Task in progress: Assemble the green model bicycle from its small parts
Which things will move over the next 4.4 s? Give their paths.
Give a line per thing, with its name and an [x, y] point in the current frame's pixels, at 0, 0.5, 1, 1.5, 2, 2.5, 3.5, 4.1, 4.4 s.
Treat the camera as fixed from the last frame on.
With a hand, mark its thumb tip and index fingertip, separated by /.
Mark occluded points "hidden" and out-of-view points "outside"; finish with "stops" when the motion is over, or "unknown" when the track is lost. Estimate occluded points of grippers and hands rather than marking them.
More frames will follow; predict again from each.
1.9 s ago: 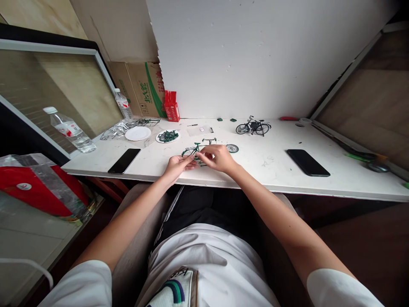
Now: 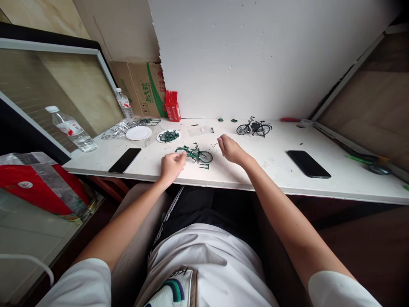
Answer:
tiny metal bicycle part: [215, 143] [203, 146] [196, 149] hidden hidden hidden hidden hidden hidden
left hand: [187, 152]/[186, 160] [185, 149]/[184, 151] [189, 151]/[188, 149] [197, 157]/[197, 152] [196, 157]/[198, 152] [194, 157]/[198, 151] [194, 158]/[198, 152] stops
right hand: [220, 139]/[221, 146] [205, 144]/[207, 148] [196, 148]/[198, 149] [197, 148]/[194, 142] [197, 147]/[195, 144] [211, 131]/[205, 132] [215, 134]/[212, 133] [201, 154]/[198, 151] [200, 154]/[199, 151]

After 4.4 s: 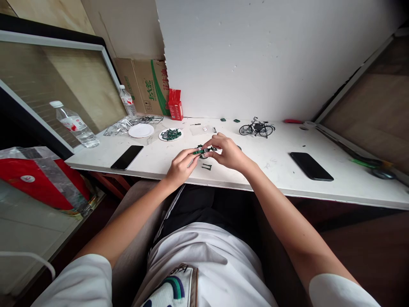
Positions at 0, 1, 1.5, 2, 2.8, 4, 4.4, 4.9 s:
left hand: [197, 159]/[202, 153] [198, 160]/[202, 154] [199, 160]/[203, 154] [196, 154]/[196, 148] [191, 151]/[189, 148] [196, 153]/[194, 148] [197, 154]/[195, 148] [198, 155]/[196, 149]
right hand: [203, 153]/[202, 150] [203, 153]/[201, 148] [203, 153]/[202, 148] [215, 141]/[205, 129] [207, 144]/[207, 147] [198, 160]/[199, 157] stops

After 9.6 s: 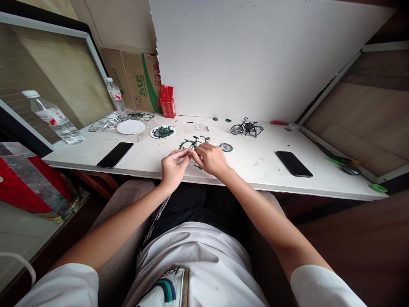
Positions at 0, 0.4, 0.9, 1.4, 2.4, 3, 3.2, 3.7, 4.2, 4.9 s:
right hand: [189, 152]/[198, 158] [190, 152]/[191, 152] [190, 151]/[199, 158] [190, 152]/[197, 157] [195, 148]/[195, 150] [194, 151]/[192, 150] [195, 148]/[193, 147] [191, 146]/[193, 147] [191, 146]/[199, 140] [190, 150]/[194, 139]

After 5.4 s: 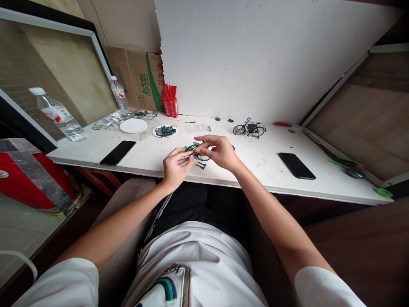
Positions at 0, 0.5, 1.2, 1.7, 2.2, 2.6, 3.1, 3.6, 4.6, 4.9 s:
left hand: [194, 157]/[194, 151] [194, 157]/[193, 152] [196, 161]/[197, 153] [197, 161]/[199, 155] [197, 160]/[197, 153] [197, 161]/[197, 154] [197, 160]/[197, 153] [197, 161]/[198, 154] [198, 162]/[201, 155] [198, 163]/[203, 157]
right hand: [196, 149]/[194, 140] [194, 150]/[196, 137] [196, 155]/[196, 148] [196, 158]/[199, 152] [198, 154]/[196, 144] [197, 155]/[198, 148] [198, 153]/[198, 144] [197, 155]/[199, 147] [198, 158]/[204, 151] [203, 162]/[207, 156]

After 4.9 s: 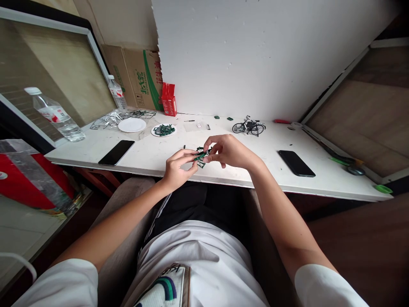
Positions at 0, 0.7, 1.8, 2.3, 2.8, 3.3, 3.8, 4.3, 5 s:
green model bicycle: [200, 156] [203, 154] [201, 150] [194, 143] [194, 141] [196, 143] [190, 143] [187, 150] [186, 149]
left hand: [197, 162]/[202, 156] [198, 161]/[200, 155] [194, 155]/[195, 148] [189, 150]/[189, 144] [190, 150]/[189, 143] [192, 152]/[192, 145] [190, 149]/[184, 142] [192, 150]/[190, 139] [193, 152]/[193, 142]
right hand: [202, 161]/[206, 154] [202, 156]/[202, 148] [201, 142]/[202, 134] [193, 151]/[193, 152] [190, 151]/[199, 152] [191, 147]/[201, 154] [196, 142]/[194, 145] [199, 139]/[196, 143] [196, 142]/[197, 151]

